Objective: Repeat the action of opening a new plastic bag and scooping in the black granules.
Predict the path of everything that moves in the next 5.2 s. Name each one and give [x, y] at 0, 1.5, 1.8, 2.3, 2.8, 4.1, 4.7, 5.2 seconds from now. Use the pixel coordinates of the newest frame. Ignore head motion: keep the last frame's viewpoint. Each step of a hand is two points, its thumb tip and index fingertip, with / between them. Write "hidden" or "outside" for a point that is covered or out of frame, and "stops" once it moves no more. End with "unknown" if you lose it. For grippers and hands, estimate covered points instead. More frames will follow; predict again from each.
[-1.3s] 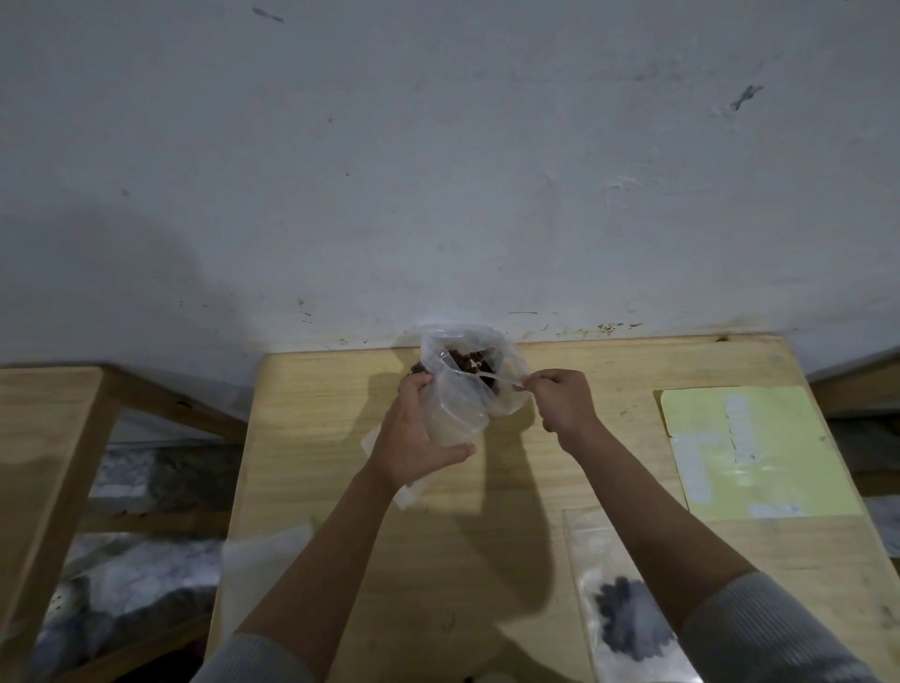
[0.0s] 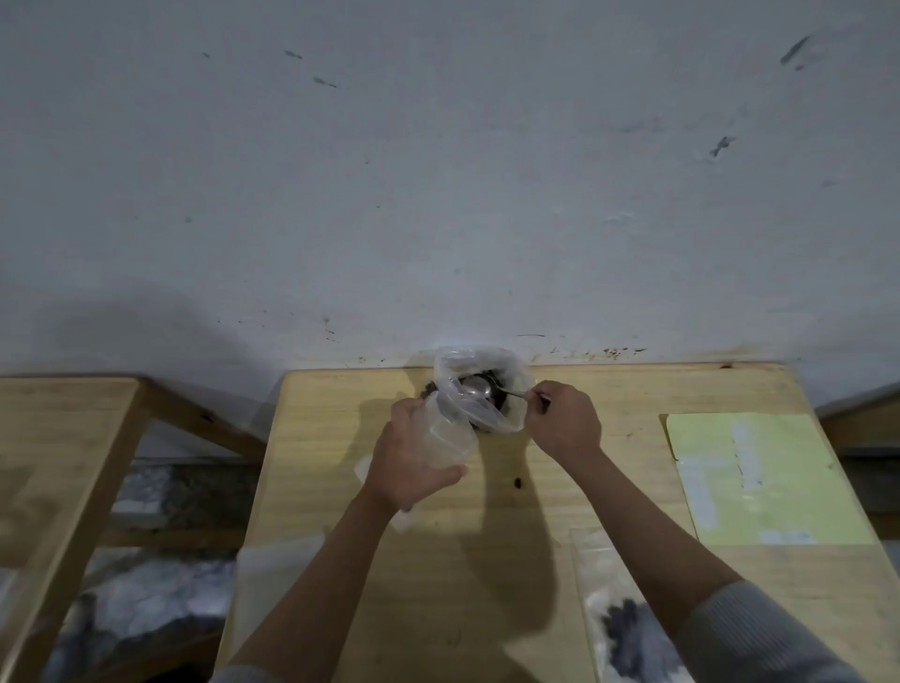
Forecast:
metal spoon: [512, 394] [532, 398] [543, 392] [532, 404] [522, 409] stops
translucent zip bag: [433, 445] [451, 435] [434, 445] [410, 457] [325, 495] [268, 624] [291, 637] [439, 650]
left hand: [470, 468]/[434, 401] [488, 451]/[437, 385] [470, 468]/[416, 402] [449, 478]/[385, 418] [370, 516]/[292, 452] [221, 551]/[219, 572] [254, 574]/[269, 564] [426, 567]/[411, 590]
right hand: [535, 394]/[530, 406] [574, 404]/[562, 410] [576, 399]/[565, 405] [539, 407]/[552, 396] [502, 454]/[511, 435] [313, 543]/[303, 561] [317, 551]/[313, 563] [445, 571]/[446, 577]

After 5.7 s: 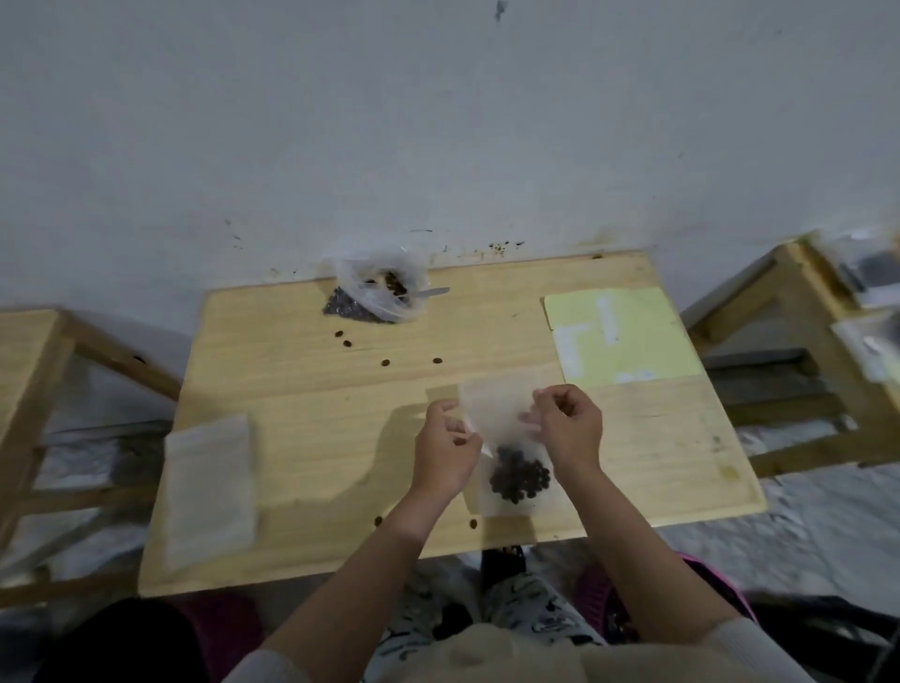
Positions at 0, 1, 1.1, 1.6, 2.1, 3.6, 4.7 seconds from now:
translucent zip bag: [509, 445] [489, 449] stops
translucent zip bag: [210, 489] [210, 489] [210, 489] [204, 488] [185, 462] [337, 319] [348, 318]
left hand: [478, 430]/[460, 404] [334, 431]/[330, 417] [276, 443]/[269, 430] [187, 479]/[174, 465] [169, 441]/[165, 419] [341, 314]/[342, 314] [355, 296]/[349, 289]
right hand: [538, 393]/[537, 402] [402, 395]/[403, 388] [345, 410]/[345, 402] [234, 467]/[250, 452] [243, 414]/[251, 414] [362, 321]/[362, 316] [362, 303]/[366, 293]

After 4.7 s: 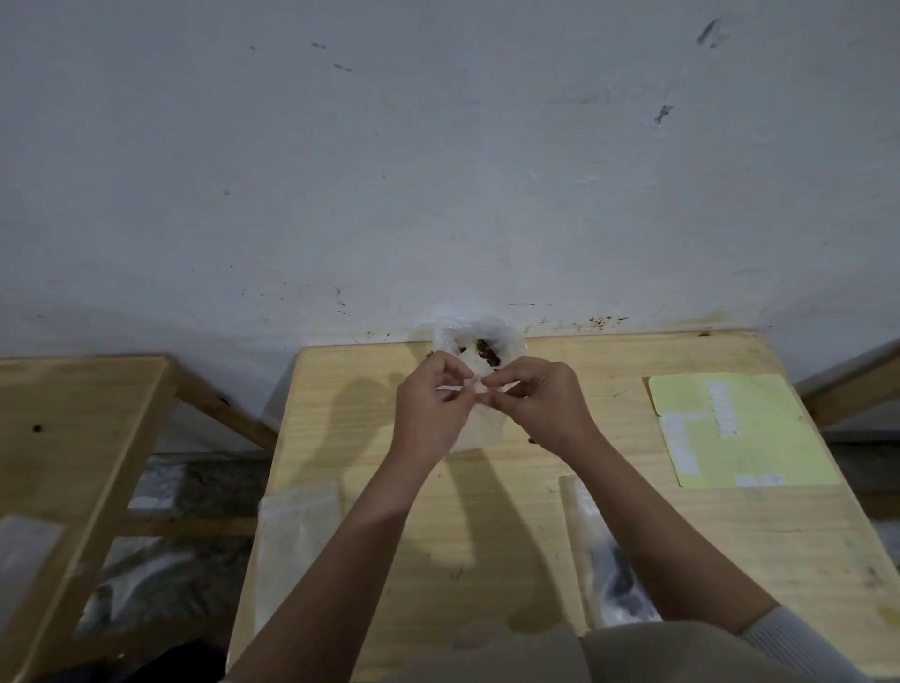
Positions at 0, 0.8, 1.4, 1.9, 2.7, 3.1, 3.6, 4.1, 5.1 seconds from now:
translucent zip bag: [475, 418] [469, 413] [457, 417] [458, 408] [489, 366] [482, 373] [464, 402] [477, 391] [476, 380]
left hand: [471, 384]/[471, 381] [455, 372]/[466, 356] [450, 376]/[466, 357] [468, 388]/[466, 354] [446, 420]/[496, 375] [462, 358]/[456, 334] [465, 359]/[459, 369] [464, 382]/[455, 389] [510, 437]/[465, 329]
right hand: [480, 394]/[484, 383] [475, 382]/[467, 368] [473, 388]/[466, 374] [478, 377]/[507, 369] [510, 319]/[498, 343] [488, 362]/[484, 361] [475, 383]/[463, 382] [499, 379]/[499, 381] [487, 387]/[482, 376]

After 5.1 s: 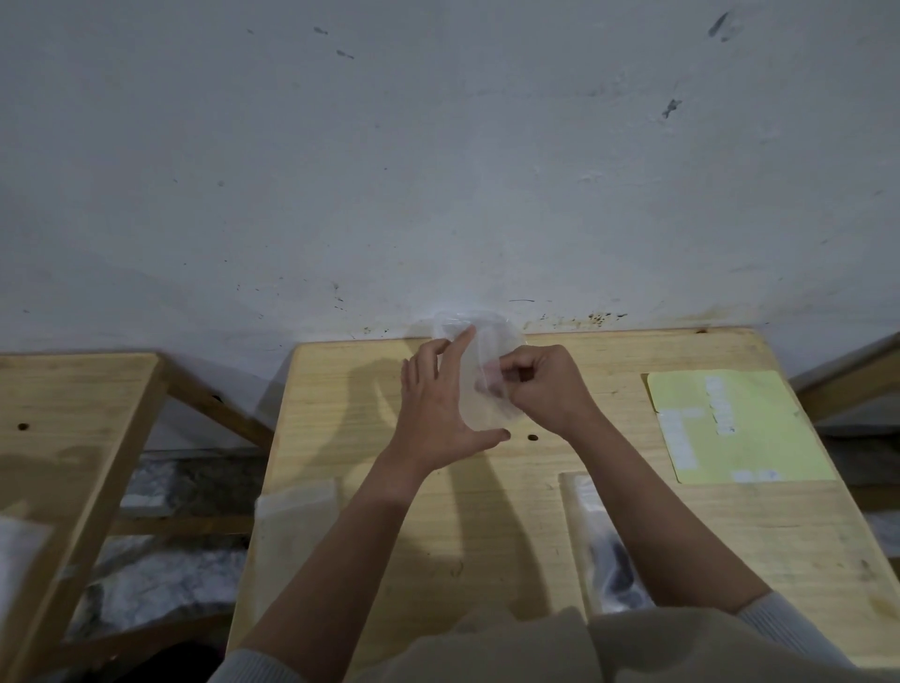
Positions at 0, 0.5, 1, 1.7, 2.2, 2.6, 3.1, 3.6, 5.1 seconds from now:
metal spoon: hidden hidden [520, 364] [499, 347] [501, 353] [534, 348] [541, 339] [505, 353] [532, 343]
translucent zip bag: [478, 377] [457, 399] [453, 418] [460, 412] [463, 410] [457, 408] [452, 386] [454, 397] [451, 400]
left hand: [512, 435]/[467, 326] [490, 434]/[439, 361] [484, 436]/[434, 379] [488, 434]/[459, 379] [490, 434]/[458, 378] [485, 426]/[451, 361] [481, 404]/[429, 346] [481, 425]/[453, 363] [482, 423]/[429, 361]
right hand: [489, 385]/[484, 374] [486, 398]/[467, 376] [536, 362]/[551, 369] [526, 345]/[519, 339] [524, 352]/[518, 350] [571, 349]/[565, 349] [585, 338]/[577, 330] [529, 351]/[526, 347] [570, 345]/[564, 338]

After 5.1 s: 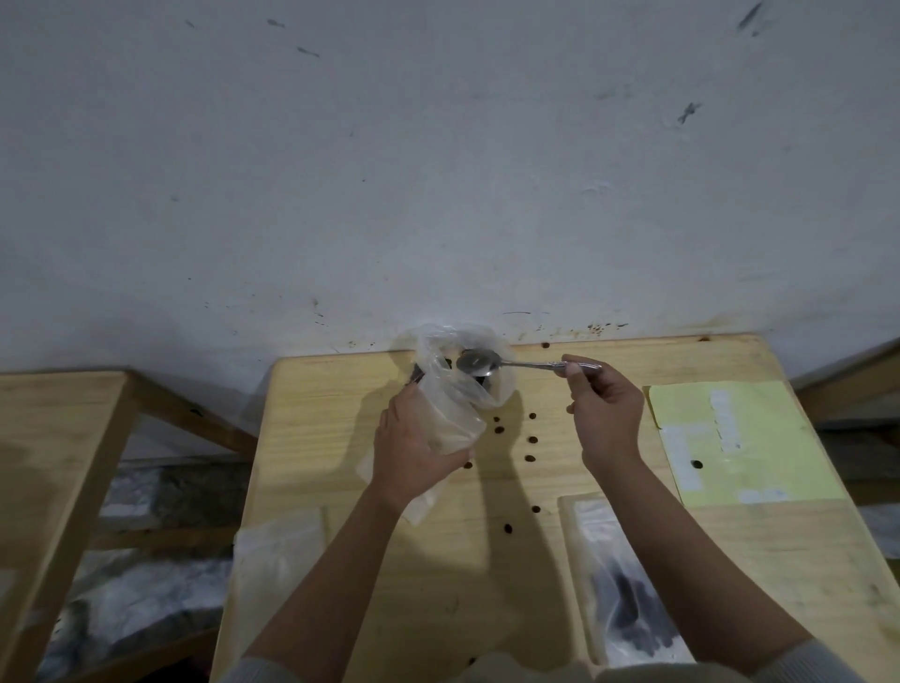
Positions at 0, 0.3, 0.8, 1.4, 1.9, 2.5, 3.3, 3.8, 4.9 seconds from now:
metal spoon: [529, 365] [502, 361] [483, 376] [517, 367] [530, 391] [528, 384] [505, 388] stops
translucent zip bag: [443, 425] [440, 423] [444, 419] [439, 426] [438, 440] [423, 456] [417, 485] [375, 558] [563, 612]
left hand: [476, 451]/[419, 381] [468, 448]/[413, 379] [470, 443]/[424, 382] [469, 449]/[415, 381] [470, 457]/[410, 392] [458, 472]/[382, 412] [469, 495]/[368, 415] [351, 470]/[354, 488] [554, 526]/[554, 527]
right hand: [570, 367]/[564, 361] [528, 358]/[525, 352] [497, 373]/[491, 372] [549, 367]/[546, 363] [571, 396]/[567, 391] [556, 390]/[553, 383] [455, 450]/[455, 450] [437, 473]/[435, 489] [574, 533]/[572, 534]

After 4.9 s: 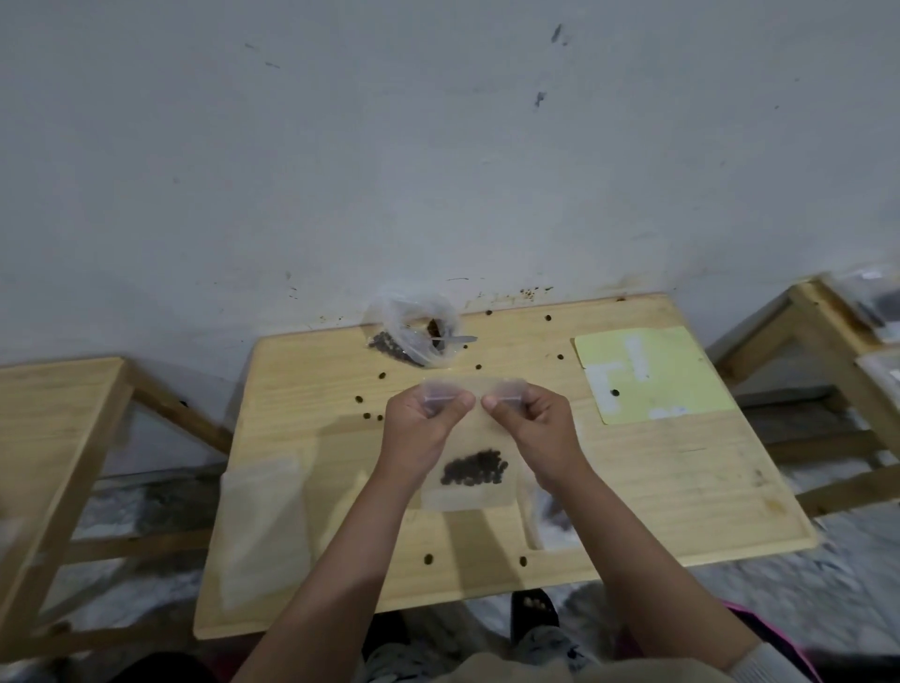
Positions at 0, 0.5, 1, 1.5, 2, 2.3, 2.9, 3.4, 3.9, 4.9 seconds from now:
translucent zip bag: [472, 445] [564, 470] [570, 487] [561, 485] stops
translucent zip bag: [264, 530] [264, 530] [264, 530] [264, 530] [264, 530] [287, 524] [285, 496] [374, 425] [454, 389] [451, 407]
left hand: [470, 398]/[468, 394] [534, 432]/[523, 440] [547, 475]/[527, 451] [536, 462]/[522, 446] [304, 499]/[291, 489] [238, 516]/[225, 500] [227, 477]/[225, 457] [334, 401]/[344, 392] [449, 361]/[442, 361] [445, 383]/[438, 384]
right hand: [484, 399]/[481, 397] [572, 408]/[570, 418] [577, 428]/[579, 432] [575, 414]/[583, 406] [373, 450]/[370, 441] [289, 486]/[299, 485] [292, 445]/[304, 428] [372, 383]/[370, 398] [448, 382]/[447, 375] [465, 376]/[463, 367]

